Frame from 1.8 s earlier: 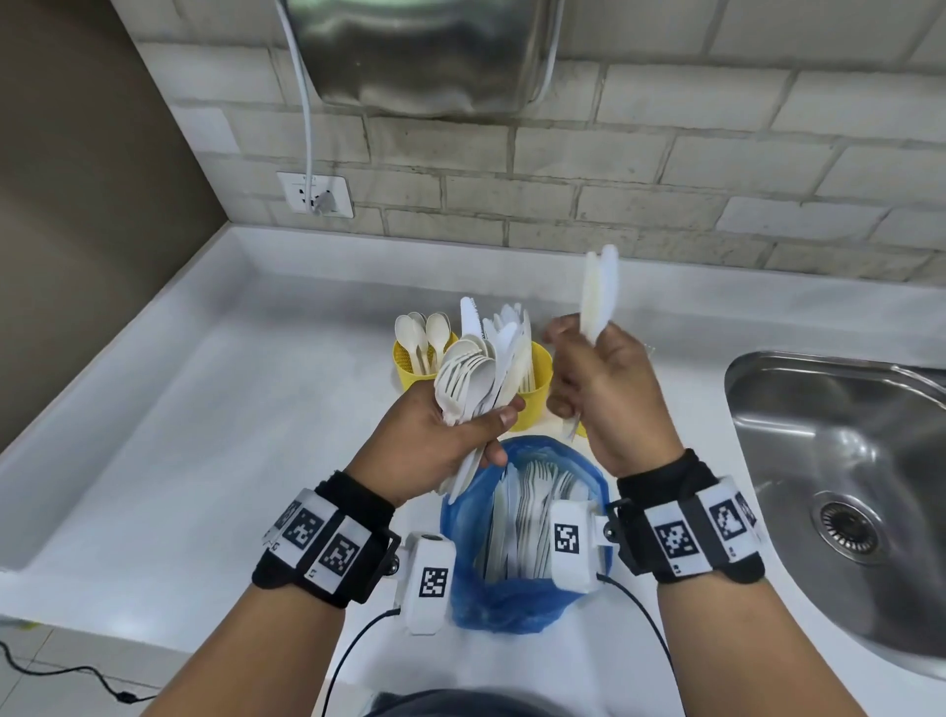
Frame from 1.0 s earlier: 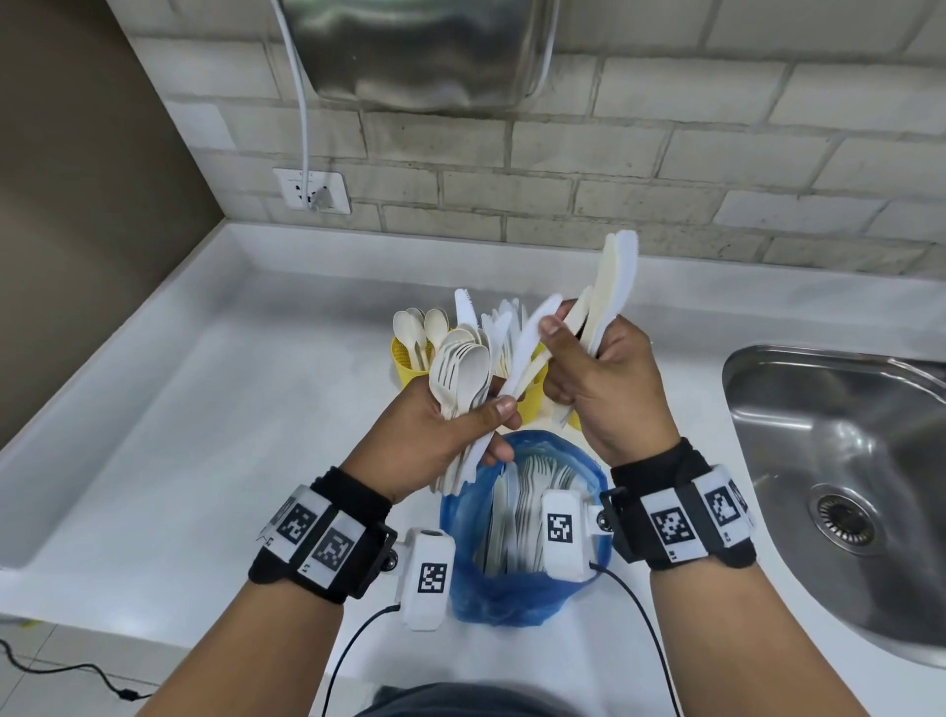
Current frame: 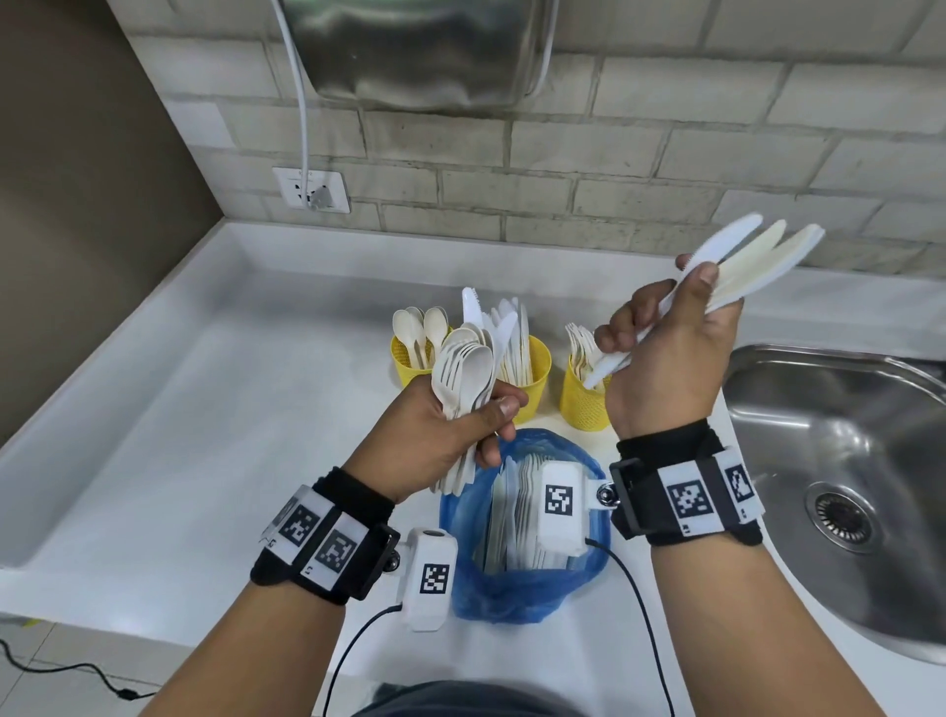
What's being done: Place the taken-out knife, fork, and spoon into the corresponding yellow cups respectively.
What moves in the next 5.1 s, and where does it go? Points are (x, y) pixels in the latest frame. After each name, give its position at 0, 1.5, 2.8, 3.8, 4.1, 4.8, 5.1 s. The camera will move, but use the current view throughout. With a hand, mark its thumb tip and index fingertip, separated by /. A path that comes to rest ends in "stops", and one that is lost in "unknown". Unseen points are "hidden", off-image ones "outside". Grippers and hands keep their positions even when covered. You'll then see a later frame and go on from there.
bunch of white plastic knives: (720, 281) (640, 278) (548, 317) (620, 302) (624, 324) (519, 316) (505, 323)
bunch of white plastic forks: (455, 393) (457, 388) (441, 401) (421, 385) (430, 390) stops
bunch of white plastic spoons: (475, 377) (475, 367) hidden (432, 355) (443, 358) (450, 359) (451, 358)
left hand: (504, 401)/(515, 403) (505, 392)/(517, 403) (487, 384)/(503, 380) (463, 367)/(475, 373) (473, 374)/(489, 377) stops
right hand: (703, 269)/(672, 275) (582, 279)/(577, 297) (493, 312)/(491, 359) (563, 308)/(561, 342) (574, 328)/(573, 356) (497, 334)/(506, 352) (483, 335)/(513, 329)

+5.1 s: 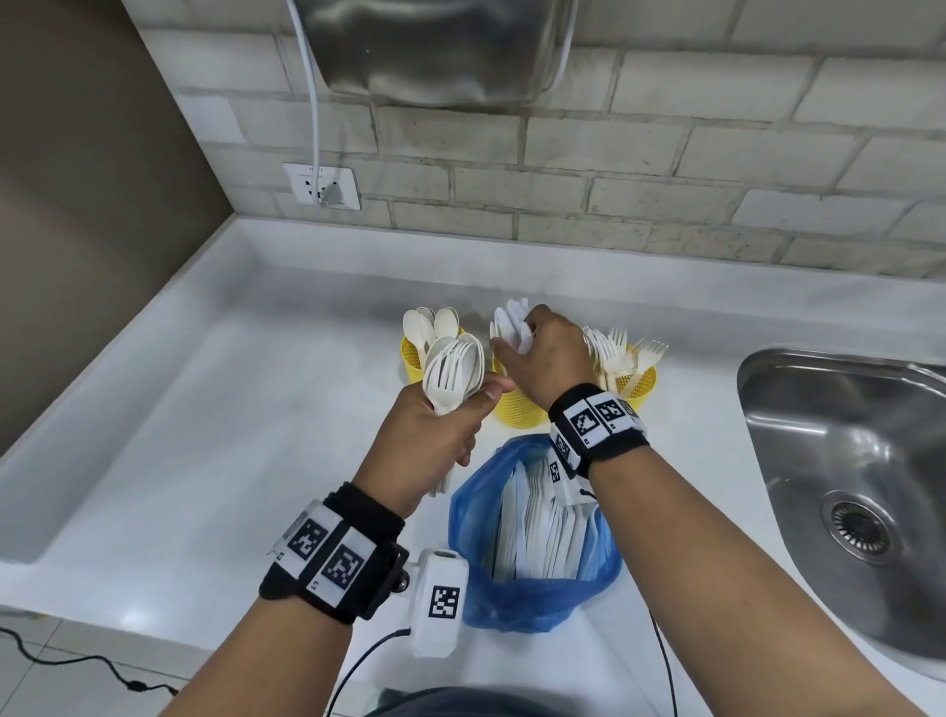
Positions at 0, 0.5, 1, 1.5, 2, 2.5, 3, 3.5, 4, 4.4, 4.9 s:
bunch of white plastic forks: (446, 399) (440, 395) (451, 404) (442, 394) (458, 403) (478, 418) (464, 399) (465, 390) (460, 391) (434, 379) (437, 377)
bunch of white plastic spoons: (464, 364) (457, 361) (482, 365) (531, 336) (692, 258) (539, 336) (615, 293) (583, 299) (544, 317) (576, 296) (561, 307)
left hand: (493, 383)/(507, 386) (489, 377)/(505, 378) (499, 396)/(500, 420) (491, 384)/(513, 375) (508, 400)/(528, 384) (519, 425)/(530, 414) (505, 391)/(515, 407) (514, 384)/(518, 409) (515, 386)/(501, 421) (478, 354)/(495, 384) (481, 346)/(492, 385)
right hand: (496, 338)/(525, 331) (522, 316)/(510, 311) (493, 369)/(480, 369) (527, 333)/(505, 332) (645, 255)/(649, 270) (503, 356)/(498, 375) (584, 274)/(576, 311) (567, 278)/(542, 318) (490, 350)/(507, 348) (527, 304)/(530, 323) (528, 306)/(524, 341)

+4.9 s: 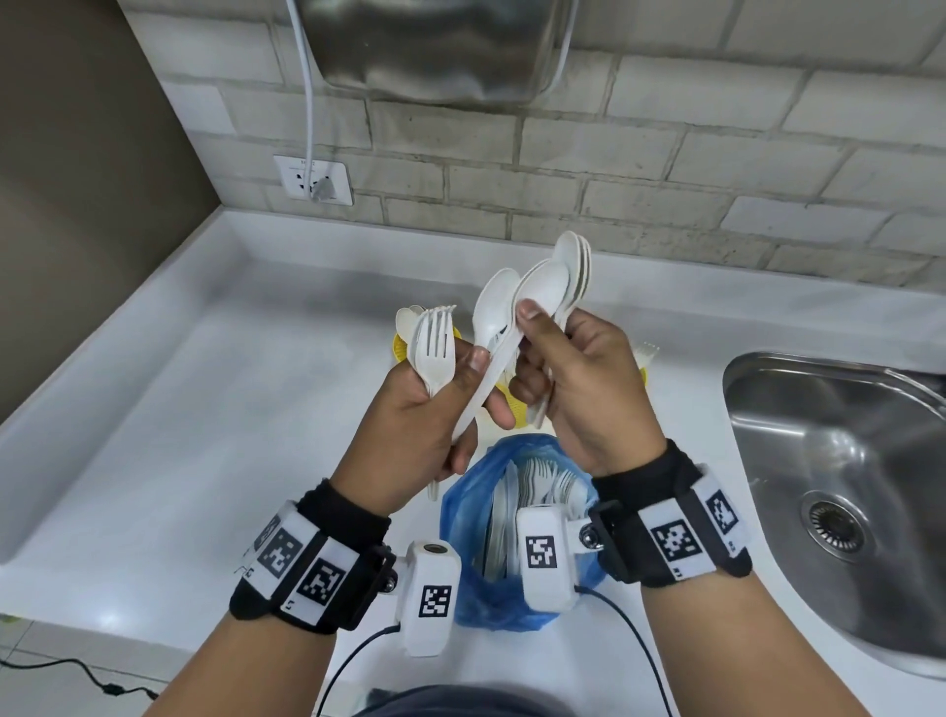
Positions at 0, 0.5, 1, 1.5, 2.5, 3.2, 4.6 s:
bunch of white plastic forks: (435, 375) (448, 377) (461, 386) (474, 381) (570, 392) (598, 391) (626, 358)
bunch of white plastic spoons: (559, 308) (659, 304) (633, 293) (641, 311) (615, 342) (658, 329) (788, 366)
left hand: (479, 345)/(489, 384) (492, 351)/(514, 386) (504, 366)/(542, 392) (520, 363)/(532, 401) (554, 333)/(612, 368) (617, 352)/(610, 392) (636, 370)/(627, 323)
right hand: (527, 307)/(522, 341) (648, 276)/(622, 308) (601, 285)/(592, 306) (576, 305)/(579, 356) (570, 356)/(578, 365) (618, 346)/(625, 355) (779, 327)/(766, 366)

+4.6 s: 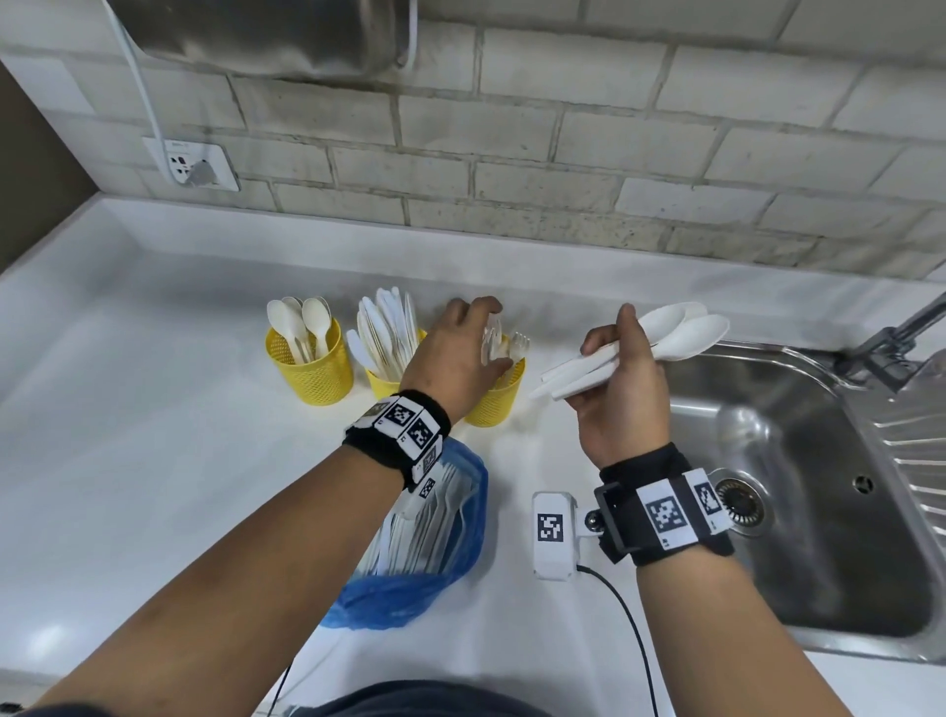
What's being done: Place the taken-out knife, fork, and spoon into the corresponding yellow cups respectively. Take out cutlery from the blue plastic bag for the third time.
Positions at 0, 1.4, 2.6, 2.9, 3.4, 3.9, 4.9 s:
bunch of white plastic spoons: (639, 350) (416, 303) (298, 326) (281, 334) (287, 340) (287, 340) hidden
blue plastic bag: (412, 544) (412, 544) (412, 544) (412, 544) (412, 544) (412, 544) (404, 524)
left hand: (507, 358)/(497, 310) (294, 352)/(305, 340) (277, 378)/(281, 371) (283, 377)/(287, 368) (283, 378)/(285, 369) (378, 530)/(373, 516) (416, 528)/(349, 490)
right hand: (622, 312)/(605, 352) (346, 302)/(352, 320) (257, 334)/(295, 318) (277, 342)/(293, 332) (395, 374)/(390, 383) (399, 448)/(401, 450) (445, 529)/(461, 521)

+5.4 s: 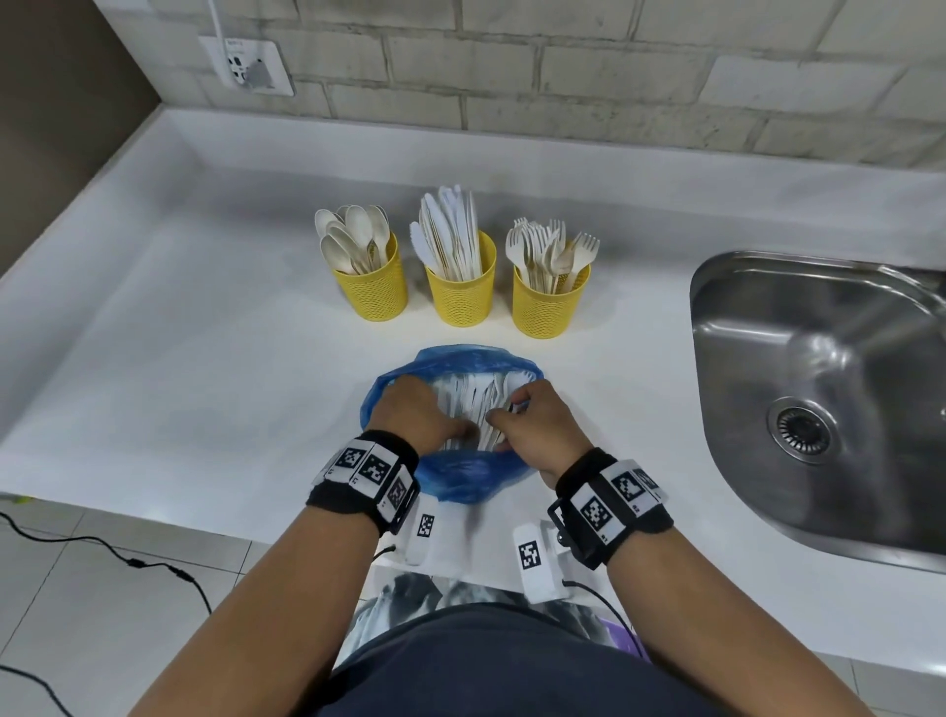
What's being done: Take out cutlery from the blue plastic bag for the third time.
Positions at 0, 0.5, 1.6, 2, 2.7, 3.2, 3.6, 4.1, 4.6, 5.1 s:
large bunch of mixed white cutlery: (477, 405) (479, 399) (477, 393) (476, 389) (475, 386) (472, 381) (474, 381) (476, 384) stops
blue plastic bag: (463, 423) (467, 424) (465, 419) (463, 417) (464, 413) (460, 411) (465, 412) (478, 409) stops
left hand: (476, 425)/(433, 426) (474, 423)/(453, 422) (462, 408)/(447, 403) (463, 413)/(454, 410) (463, 393)/(473, 404) (498, 416)/(467, 382) (499, 412)/(494, 404) (489, 419)/(497, 390) (484, 419)/(496, 385) (506, 408)/(506, 369)
right hand: (484, 414)/(505, 401) (495, 416)/(514, 400) (510, 424)/(506, 399) (507, 419)/(505, 400) (493, 401)/(508, 377) (500, 398)/(475, 386) (503, 389)/(504, 372) (508, 355)/(516, 329) (518, 338)/(509, 335) (508, 324)/(522, 336)

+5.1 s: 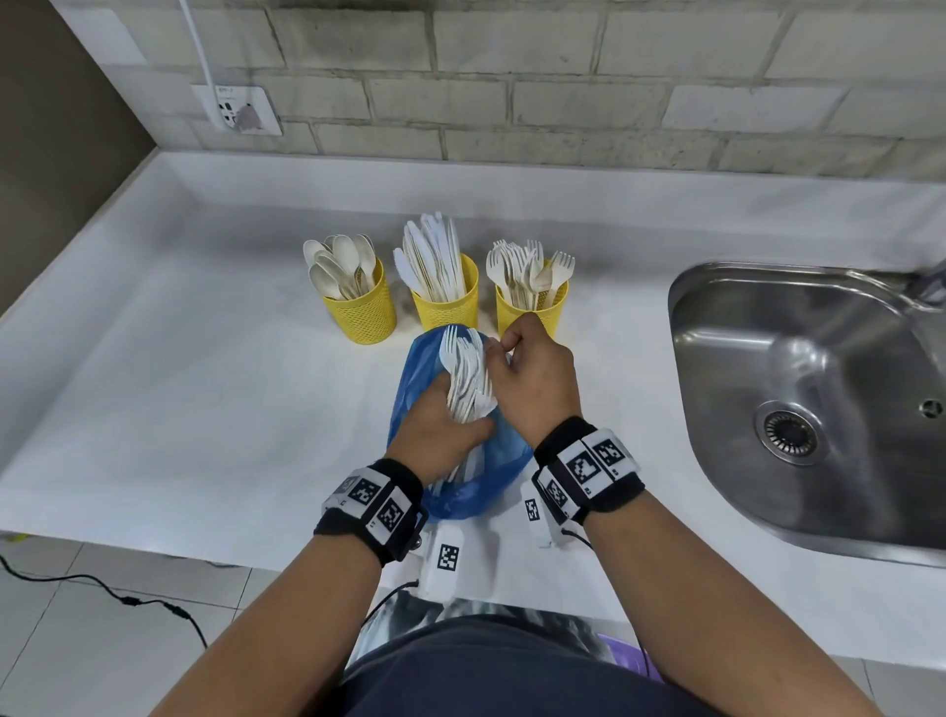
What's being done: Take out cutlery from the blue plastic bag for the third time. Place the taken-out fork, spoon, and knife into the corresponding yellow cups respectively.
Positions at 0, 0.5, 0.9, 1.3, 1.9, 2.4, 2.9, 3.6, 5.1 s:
large bunch of mixed white cutlery: (469, 395) (471, 390) (457, 365) (473, 318) (486, 297) (473, 296) (454, 289) (460, 293) (366, 264)
blue plastic bag: (461, 423) (477, 440) stops
left hand: (493, 422)/(492, 384) (484, 410)/(491, 381) (477, 371)/(479, 335) (504, 311)/(485, 272) (526, 329)/(531, 312) (516, 314)/(519, 293) (498, 304)/(493, 300) (503, 316)/(510, 297) (403, 285)/(397, 268)
right hand: (490, 341)/(505, 351) (471, 306)/(458, 294) (484, 290)/(473, 262) (445, 396)/(456, 311) (455, 375)/(455, 375) (455, 385)/(440, 332) (477, 418)/(447, 381) (493, 301)/(452, 294) (434, 270)/(412, 232)

